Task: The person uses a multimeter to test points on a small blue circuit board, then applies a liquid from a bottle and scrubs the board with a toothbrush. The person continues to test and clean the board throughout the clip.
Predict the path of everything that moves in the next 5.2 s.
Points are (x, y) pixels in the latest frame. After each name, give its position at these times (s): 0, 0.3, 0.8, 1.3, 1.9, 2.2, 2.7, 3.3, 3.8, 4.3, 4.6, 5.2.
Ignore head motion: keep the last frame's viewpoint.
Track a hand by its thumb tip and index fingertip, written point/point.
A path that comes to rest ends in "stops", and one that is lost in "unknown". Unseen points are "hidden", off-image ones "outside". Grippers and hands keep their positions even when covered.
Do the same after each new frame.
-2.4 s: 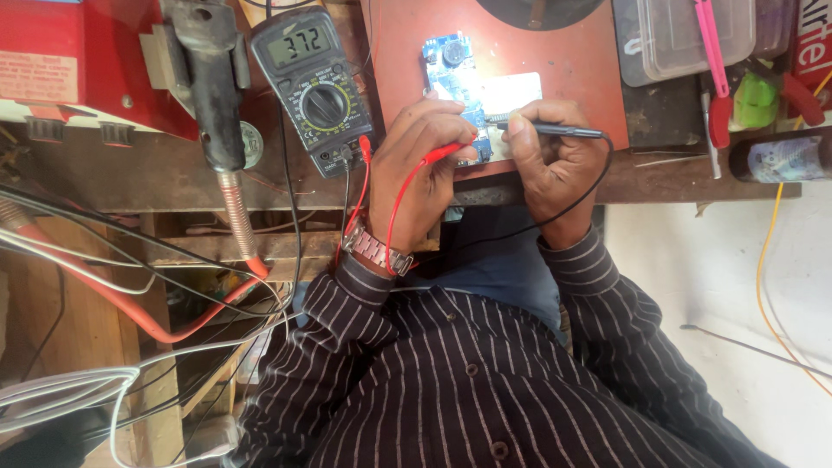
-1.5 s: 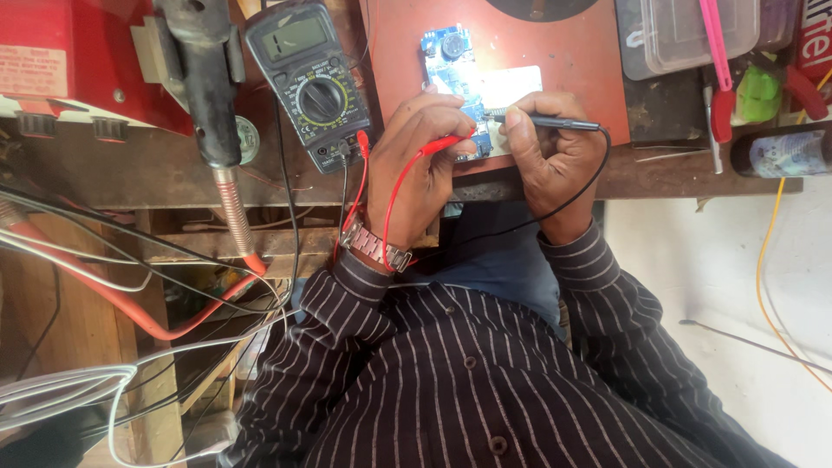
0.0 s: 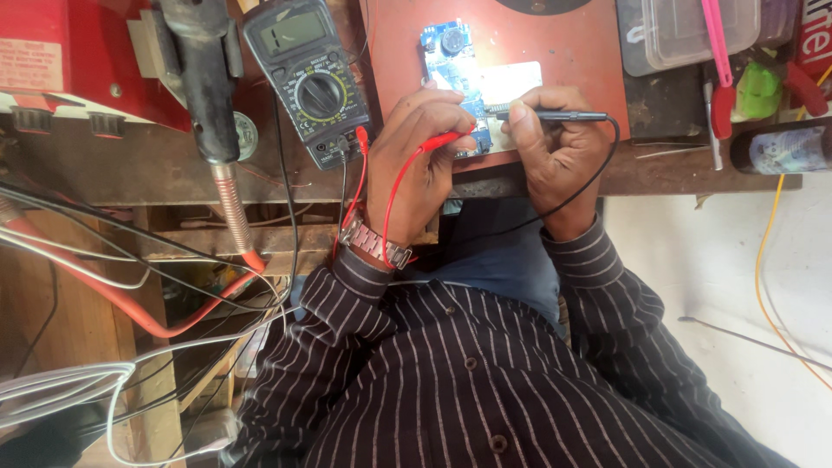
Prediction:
black multimeter probe: (553, 116) (551, 117) (552, 116) (552, 115) (549, 115) (549, 115) (558, 113) (558, 110) (538, 122) (562, 121) (556, 128) (540, 159)
right hand: (519, 108)/(522, 105) (517, 108)/(519, 107) (518, 109)/(520, 108) (518, 109)/(520, 109) (514, 108)/(518, 109) (514, 106)/(517, 108) (520, 105)/(526, 101) (521, 103)/(526, 100) (505, 112)/(510, 108) (526, 112)/(531, 117) (521, 121)/(528, 121) (507, 142)/(515, 134)

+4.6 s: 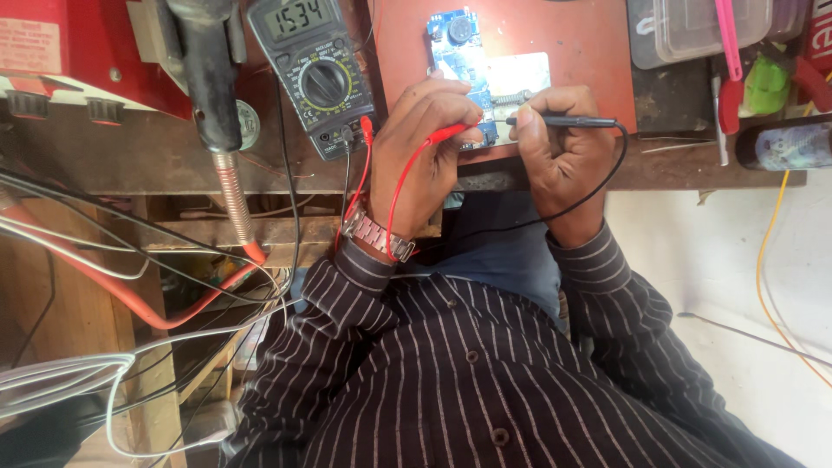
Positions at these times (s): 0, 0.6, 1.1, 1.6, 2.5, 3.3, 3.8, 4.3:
black multimeter probe: (562, 121) (544, 153) (543, 156) (548, 154) (549, 150) stops
right hand: (526, 114)/(533, 114) (512, 135)/(520, 127) (508, 135)/(516, 128) (510, 135)/(519, 127) stops

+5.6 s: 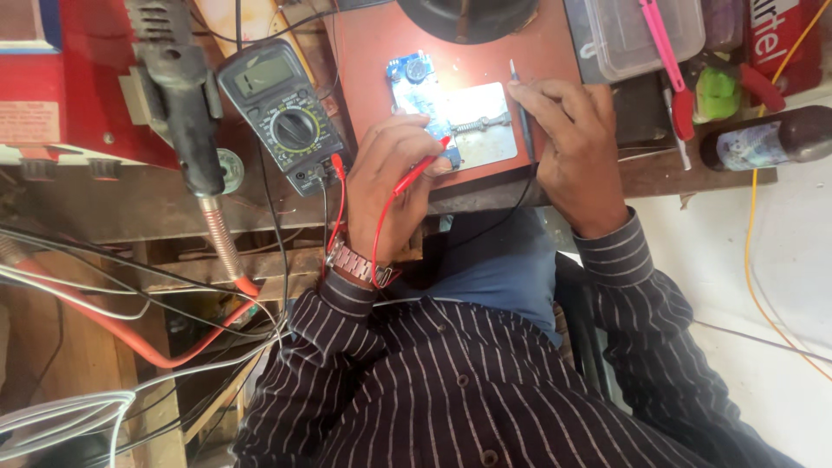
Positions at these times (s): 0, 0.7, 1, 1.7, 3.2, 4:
red multimeter probe: (419, 170) (416, 169) (414, 169) (412, 172) (375, 160) (335, 89)
black multimeter probe: (523, 114) (513, 117) (513, 115) (514, 112) hidden (359, 68)
left hand: (446, 161)/(434, 146) (446, 158)/(431, 145) (444, 157)/(431, 144) (441, 160)/(429, 146) (342, 222)/(385, 153) (291, 143)/(295, 68)
right hand: (552, 126)/(517, 89) (531, 113)/(533, 80) (520, 122)/(525, 88) (514, 129)/(521, 91) (405, 235)/(396, 197) (361, 121)/(368, 102)

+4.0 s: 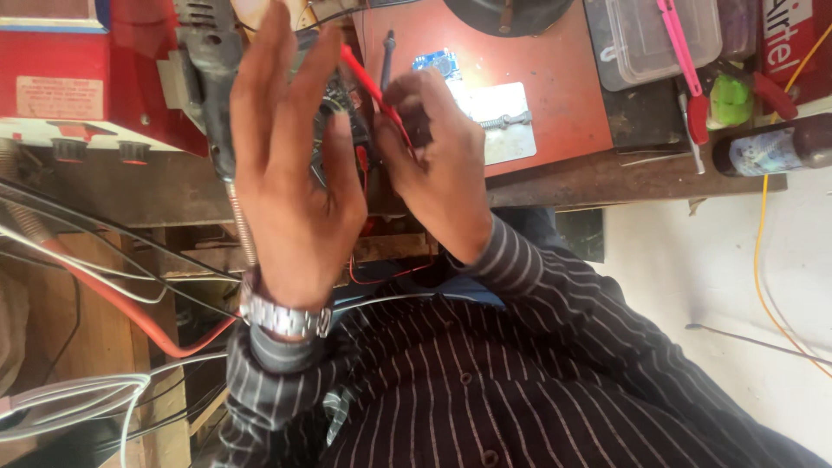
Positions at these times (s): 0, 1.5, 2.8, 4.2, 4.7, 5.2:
red multimeter probe: (365, 81) (358, 97) (349, 83) stops
blue circuit board in metal holder: (455, 88) (455, 88) (455, 88) (455, 88) (455, 88) (450, 119)
left hand: (317, 133)/(329, 58) (351, 170)/(291, 121) (364, 207)/(343, 181) (333, 269)/(317, 266) (390, 237)/(378, 214) (479, 186)/(432, 64)
right hand: (383, 115)/(392, 97) (366, 79)/(359, 42) (549, 98)/(547, 87) (541, 85)/(540, 66) (508, 106)/(504, 98) (494, 134)/(486, 122)

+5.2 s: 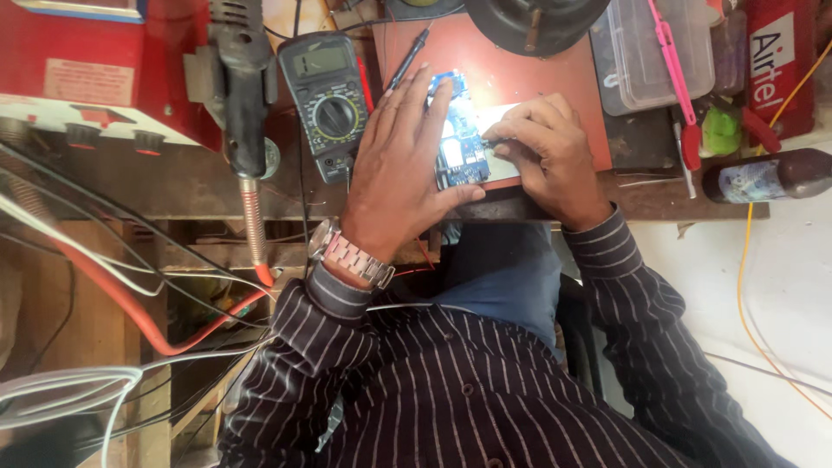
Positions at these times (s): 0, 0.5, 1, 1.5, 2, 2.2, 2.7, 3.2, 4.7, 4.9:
left hand: (481, 198)/(444, 79) (478, 197)/(443, 80) (478, 195)/(443, 72) (491, 195)/(440, 74) (493, 188)/(437, 72) (489, 188)/(434, 74) (480, 190)/(426, 78) (478, 187)/(431, 75) stops
right hand: (497, 149)/(491, 137) (491, 138)/(490, 135) (480, 124)/(488, 114) (476, 113)/(479, 106) (475, 110)/(475, 103) (472, 111)/(473, 104) (465, 113)/(468, 104) (476, 111)/(474, 101) (533, 62)/outside (541, 64)/outside

